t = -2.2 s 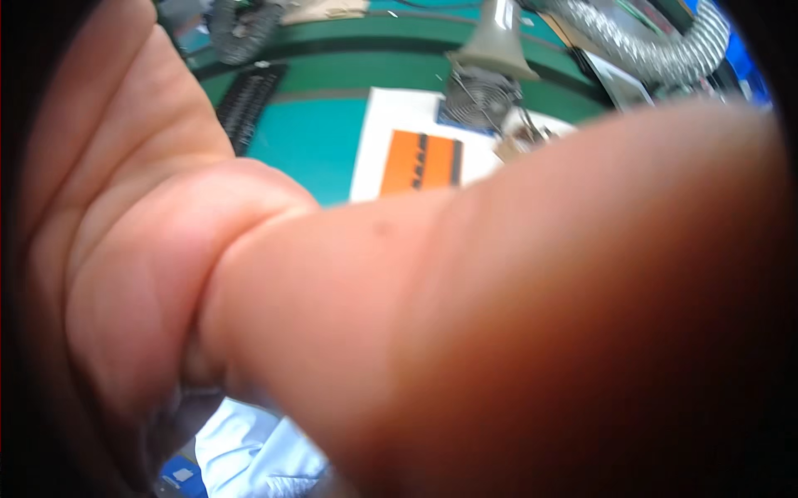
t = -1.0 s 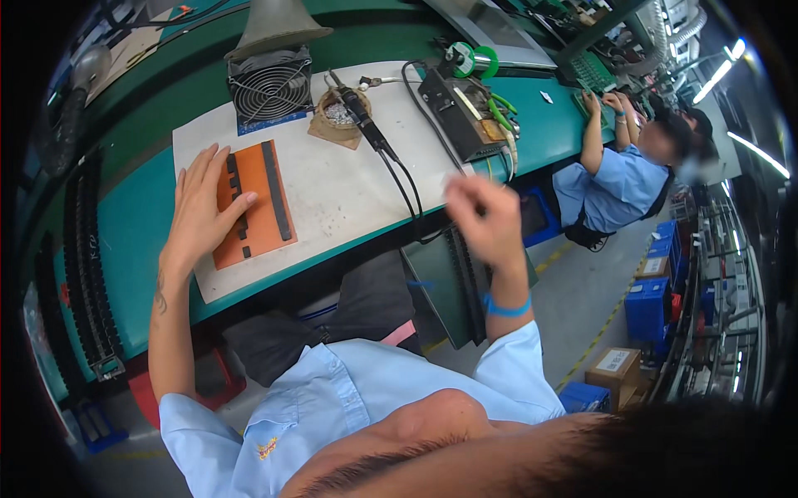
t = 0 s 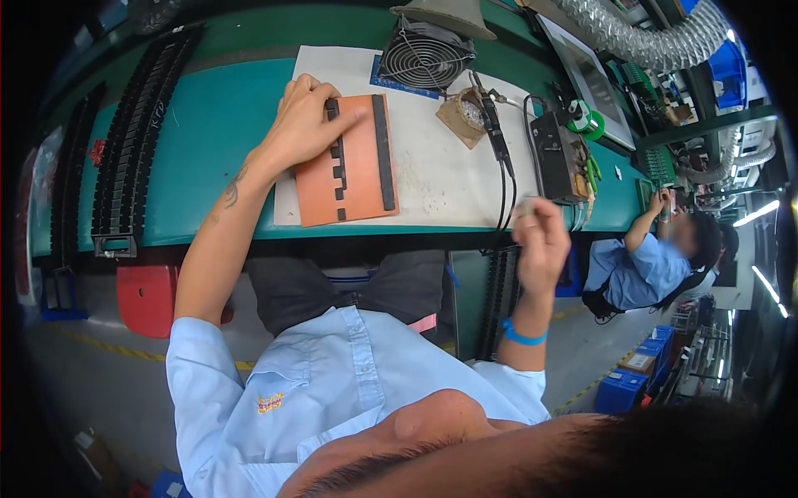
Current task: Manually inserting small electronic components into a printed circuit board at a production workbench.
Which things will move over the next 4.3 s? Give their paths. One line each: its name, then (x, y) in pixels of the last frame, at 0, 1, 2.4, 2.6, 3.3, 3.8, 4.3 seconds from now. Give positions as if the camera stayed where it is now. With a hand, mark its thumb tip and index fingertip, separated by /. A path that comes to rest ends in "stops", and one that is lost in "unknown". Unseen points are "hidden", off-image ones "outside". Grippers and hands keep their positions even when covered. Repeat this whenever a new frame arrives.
orange jig board with black foam strips: (345, 159) (179, 340) (327, 164) stops
small flat white stick: (526, 205) (338, 257) hidden hidden (503, 73) (480, 85) (483, 70)
left hand: (362, 126)/(332, 103) (146, 333)/(143, 339) (315, 115)/(295, 125) stops
right hand: (529, 215)/(523, 199) (360, 259)/(353, 247) (491, 92)/(484, 93) (507, 82)/(505, 82) (507, 83)/(501, 79) (495, 92)/(488, 93) (499, 75)/(491, 74)

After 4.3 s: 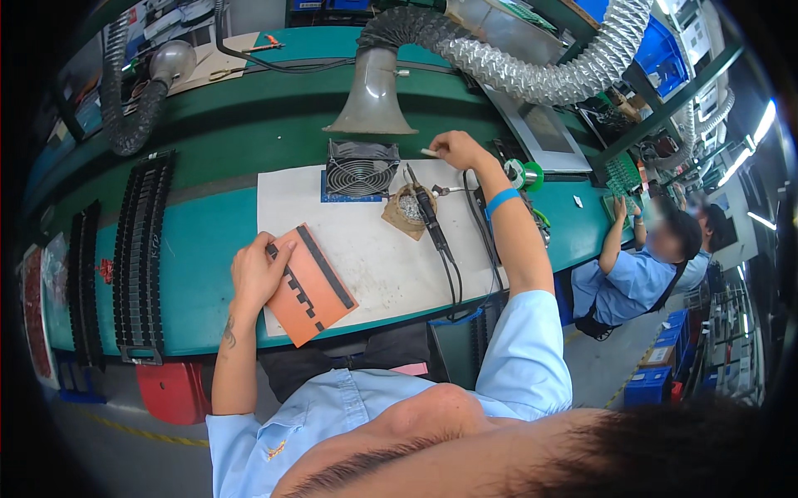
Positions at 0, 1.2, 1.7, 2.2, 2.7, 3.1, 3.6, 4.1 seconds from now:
orange jig board with black foam strips: (307, 284) (309, 283) (304, 286) (305, 285) (305, 284) (304, 283) (323, 272) (332, 269)
small flat white stick: (430, 153) (477, 128) (466, 221) (473, 234) (465, 231) (458, 229) (454, 236) (456, 241)
right hand: (447, 152)/(441, 152) (481, 146)/(479, 137) (468, 232)/(466, 226) (471, 247)/(471, 240) (449, 251)/(445, 245) (466, 242)/(465, 236) (464, 244)/(465, 234) (441, 271)/(421, 258)

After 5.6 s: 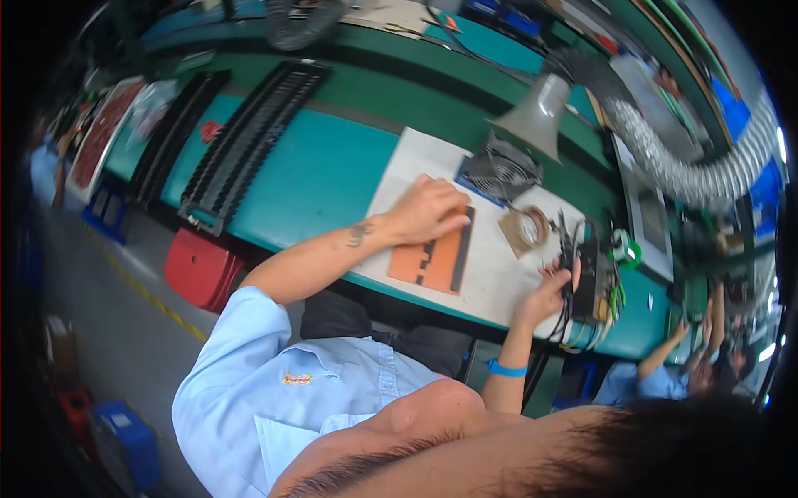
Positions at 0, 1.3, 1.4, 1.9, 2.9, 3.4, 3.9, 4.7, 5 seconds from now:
black soldering iron: (566, 258) (541, 239) (540, 237) (538, 243) (538, 243) (538, 243) (541, 243) (567, 261) (568, 263)
left hand: (462, 220)/(464, 206) (460, 193)/(454, 175) (404, 158)/(393, 114) (253, 192)/(234, 174) (157, 179)/(149, 164) (406, 217)/(412, 188) (458, 204)/(467, 186) (530, 223)/(526, 219) (531, 223)/(527, 221)
right hand: (568, 274)/(573, 258) (550, 255)/(539, 242) (545, 259)/(533, 246) (508, 251)/(509, 238) (478, 258)/(484, 247) (472, 256)/(483, 240) (538, 264)/(540, 252) (561, 280)/(570, 271) (562, 281)/(570, 271)

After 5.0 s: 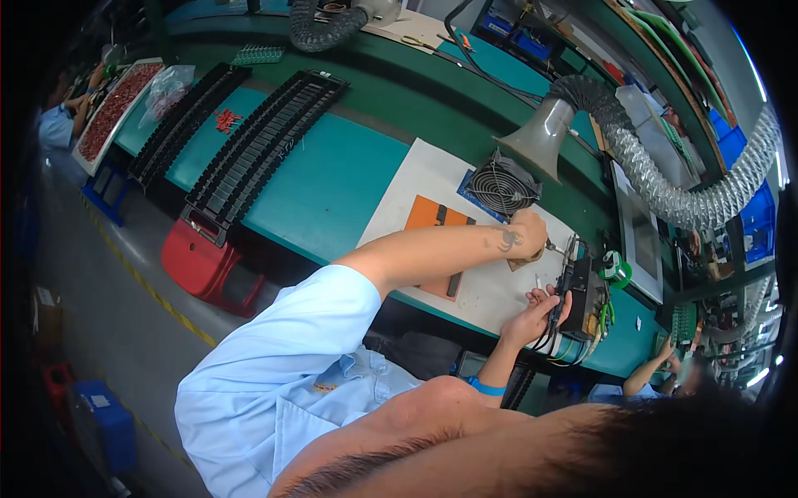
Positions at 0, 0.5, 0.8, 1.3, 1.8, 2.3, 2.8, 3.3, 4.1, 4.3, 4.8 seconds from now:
black soldering iron: (565, 281) (563, 281) (565, 275) (551, 236) (492, 247) stops
left hand: (531, 242)/(527, 240) (524, 245)/(522, 240) (547, 294)/(530, 297) (538, 269)/(537, 273) (476, 278)/(474, 282) (484, 280)/(478, 282) stops
right hand: (559, 298)/(567, 289) (558, 299)/(566, 291) (554, 307)/(564, 291) (460, 341)/(447, 325) (525, 242)/(524, 236) (526, 242)/(526, 236) (524, 242)/(527, 237) (528, 243)/(528, 237) (534, 247)/(533, 239) stops

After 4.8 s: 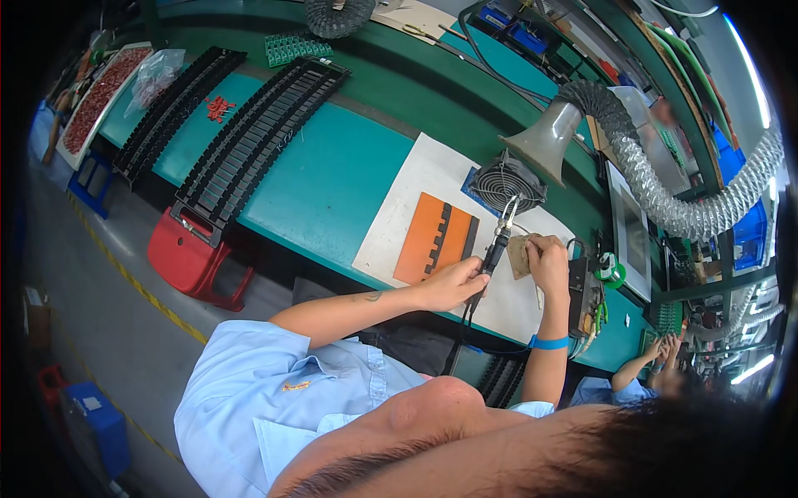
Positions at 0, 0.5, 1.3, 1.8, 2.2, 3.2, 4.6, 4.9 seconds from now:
black soldering iron: (495, 251) (495, 251) (495, 249) (495, 251) (496, 253) (544, 308) (559, 275) (560, 276)
long black slotted rack with end handle: (254, 141) (254, 141) (254, 141) (254, 141) hidden hidden (248, 156) (229, 160)
left hand: (486, 279)/(478, 283) (485, 279)/(479, 282) (485, 280)/(478, 282) (485, 279)/(480, 282) (484, 280)/(479, 284) (519, 281)/(522, 255) (255, 199)/(245, 169) (235, 203)/(222, 175)
right hand: (531, 248)/(530, 241) (533, 245)/(537, 245) (532, 245)/(537, 248) (529, 246)/(533, 245) (538, 250)/(544, 245) (546, 332)/(559, 315) (553, 285)/(564, 279) (554, 287)/(565, 282)

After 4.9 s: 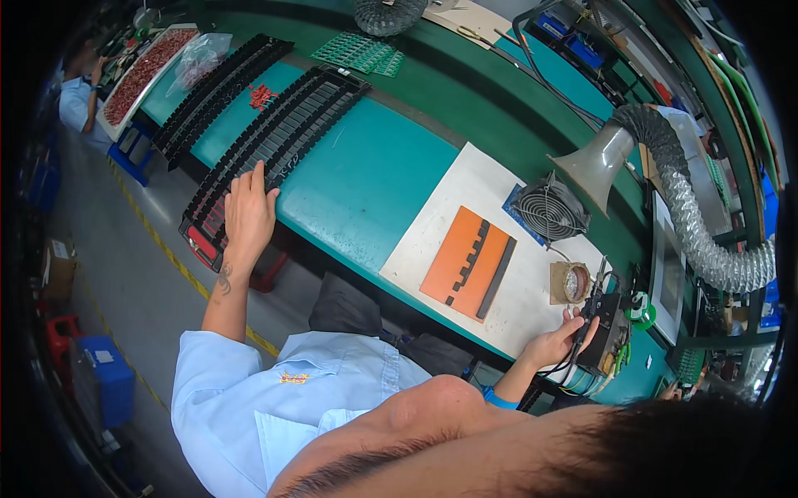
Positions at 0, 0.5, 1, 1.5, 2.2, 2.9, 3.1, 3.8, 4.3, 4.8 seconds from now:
green circuit board panels: (358, 54) (358, 54) (374, 56) (395, 58) (391, 59) (414, 69) (423, 66) (315, 68) (302, 97) (310, 101)
left hand: (271, 192)/(260, 164) (320, 115)/(297, 83) (367, 58)/(334, 50) (395, 54)/(365, 41) (378, 22)/(365, 32) (428, 49)/(414, 41) (445, 44)/(432, 34) (311, 31)/(298, 43) (291, 66)/(272, 77) (280, 169)/(256, 142)

